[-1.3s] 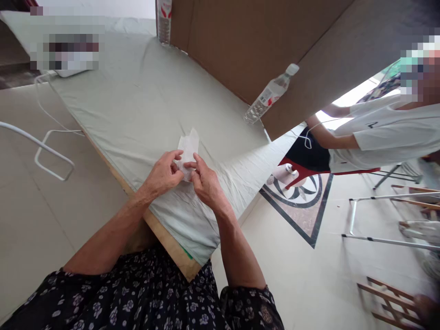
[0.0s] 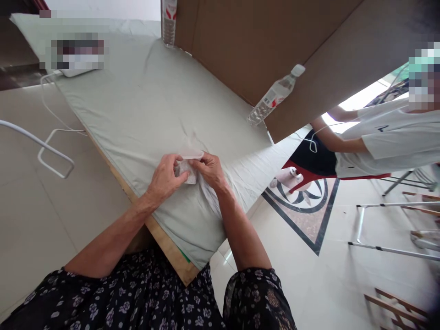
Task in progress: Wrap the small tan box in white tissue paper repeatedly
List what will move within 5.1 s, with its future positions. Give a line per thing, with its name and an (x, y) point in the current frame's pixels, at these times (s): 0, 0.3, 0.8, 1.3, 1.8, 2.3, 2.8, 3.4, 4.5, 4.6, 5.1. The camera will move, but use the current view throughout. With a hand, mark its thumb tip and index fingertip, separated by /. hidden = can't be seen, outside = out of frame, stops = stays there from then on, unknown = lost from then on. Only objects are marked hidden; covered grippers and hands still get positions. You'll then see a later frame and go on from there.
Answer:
white tissue paper: (190, 162) (187, 173) (186, 169) (187, 169) (188, 167) (187, 166) (184, 169) (183, 169) (183, 166) stops
left hand: (184, 171)/(182, 161) (185, 173)/(185, 164) (191, 175)/(189, 164) (191, 175)/(185, 152) (192, 173)/(186, 150) (189, 169)/(184, 148) (182, 157)/(180, 150) (184, 158)/(180, 159) (179, 169)/(180, 166) stops
right hand: (188, 160)/(187, 161) (190, 180)/(187, 169) (191, 164)/(191, 174) (190, 173)/(192, 163) (191, 170)/(194, 160) (185, 173)/(197, 146) (184, 176)/(193, 148) (182, 177)/(181, 164) (186, 152)/(184, 147) (181, 153)/(179, 146) (179, 153)/(176, 145)

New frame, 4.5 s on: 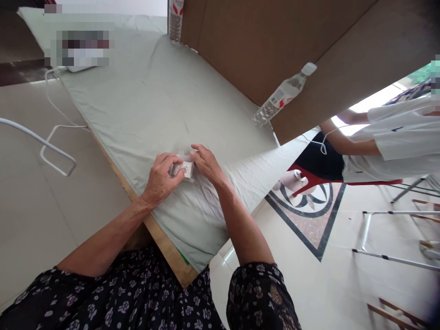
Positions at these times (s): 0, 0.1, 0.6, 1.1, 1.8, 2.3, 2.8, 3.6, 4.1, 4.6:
left hand: (181, 169)/(181, 166) (181, 169)/(182, 165) (182, 168)/(182, 165) (183, 169)/(177, 150) (184, 167)/(178, 146) (176, 157)/(174, 161) (169, 157)/(167, 161) (183, 170)/(184, 171) stops
right hand: (189, 152)/(186, 146) (183, 153)/(181, 146) (181, 153)/(179, 145) (183, 150)/(181, 143) (181, 177)/(182, 158) (179, 178)/(178, 164) (180, 176)/(176, 165) (183, 152)/(182, 150) (181, 152)/(181, 153) (181, 156)/(179, 160)

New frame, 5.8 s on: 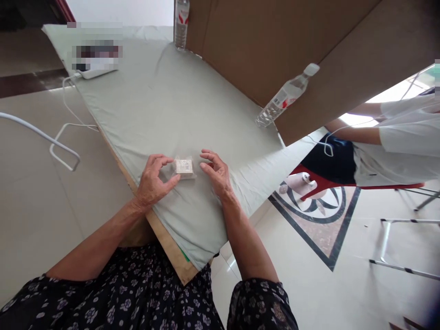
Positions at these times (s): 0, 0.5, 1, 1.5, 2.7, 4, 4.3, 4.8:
white tissue paper: (184, 168) (183, 167) (193, 156) (190, 157) (192, 161) (200, 154) (196, 162) (197, 166)
small tan box: (184, 168) (183, 167) (193, 156) (190, 157) hidden (195, 161) (195, 161) (207, 160)
left hand: (176, 174)/(172, 162) (178, 176)/(175, 146) (190, 161)/(186, 137) (190, 161)/(187, 139) (182, 145)/(191, 143) (187, 156)/(186, 135) (182, 156)/(182, 153) (187, 184)/(189, 153)
right hand: (198, 163)/(197, 157) (184, 180)/(185, 149) (192, 165)/(198, 147) (196, 156)/(193, 157) (202, 150)/(202, 153) (205, 159)/(203, 153) (195, 203)/(189, 200) (204, 164)/(208, 152)

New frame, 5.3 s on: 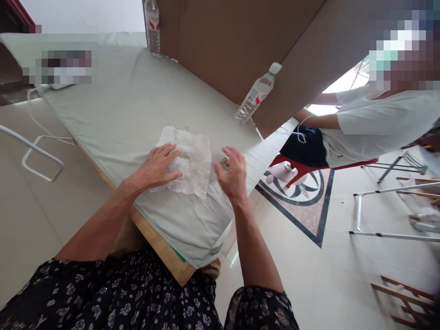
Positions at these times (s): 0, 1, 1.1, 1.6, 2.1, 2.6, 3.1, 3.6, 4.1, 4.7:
white tissue paper: (186, 162) (182, 161) (183, 160) (182, 161) (182, 161) (182, 161) (182, 161) (182, 161) (184, 149) (186, 149)
small tan box: (225, 164) (225, 164) (225, 164) (226, 170) (202, 159) (182, 163) stops
left hand: (179, 173)/(181, 153) (174, 181)/(174, 156) (174, 172)/(173, 153) (170, 175)/(171, 154) (169, 177)/(170, 154) (170, 178)/(172, 155) (157, 170)/(163, 152) (169, 187)/(170, 164) (180, 158)/(174, 160) (182, 158)/(176, 160)
right hand: (215, 162)/(218, 148) (189, 167)/(194, 154) (189, 166)/(194, 154) (218, 163)/(219, 155) (200, 164)/(205, 151) (180, 169)/(181, 154) (183, 174)/(189, 153) (189, 178)/(186, 180) (189, 156)/(190, 161) (188, 157)/(189, 162)

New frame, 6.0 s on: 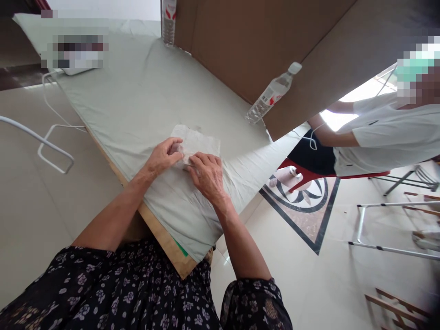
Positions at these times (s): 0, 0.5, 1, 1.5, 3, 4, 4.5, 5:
left hand: (182, 155)/(184, 143) (168, 152)/(161, 146) (171, 154)/(165, 158) (187, 158)/(192, 160) (193, 163)/(197, 161) (193, 162)/(199, 147) (194, 163)/(200, 154) (193, 162)/(198, 155)
right hand: (188, 166)/(187, 162) (185, 165)/(185, 162) (185, 165)/(185, 162) (193, 169)/(189, 150) (196, 153)/(208, 141) (260, 140)/(261, 139) (193, 141)/(202, 146) (197, 139)/(196, 143)

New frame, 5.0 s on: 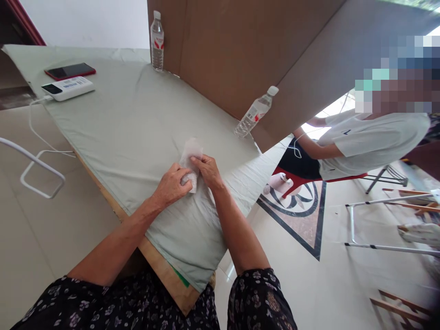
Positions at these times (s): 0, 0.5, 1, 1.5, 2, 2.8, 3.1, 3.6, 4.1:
white tissue paper: (191, 164) (190, 179) (187, 174) (187, 174) (186, 172) (185, 170) (185, 171) (186, 178) (186, 177)
left hand: (188, 179)/(192, 172) (188, 180)/(184, 164) (186, 173)/(188, 173) (189, 181)/(184, 159) (186, 180)/(185, 175) stops
right hand: (190, 157)/(190, 161) (188, 180)/(184, 177) (188, 172)/(186, 168) (200, 174)/(200, 170) (194, 170)/(190, 173) (185, 174)/(183, 176) (184, 175)/(182, 174) (193, 170)/(192, 166) (189, 170)/(189, 174)

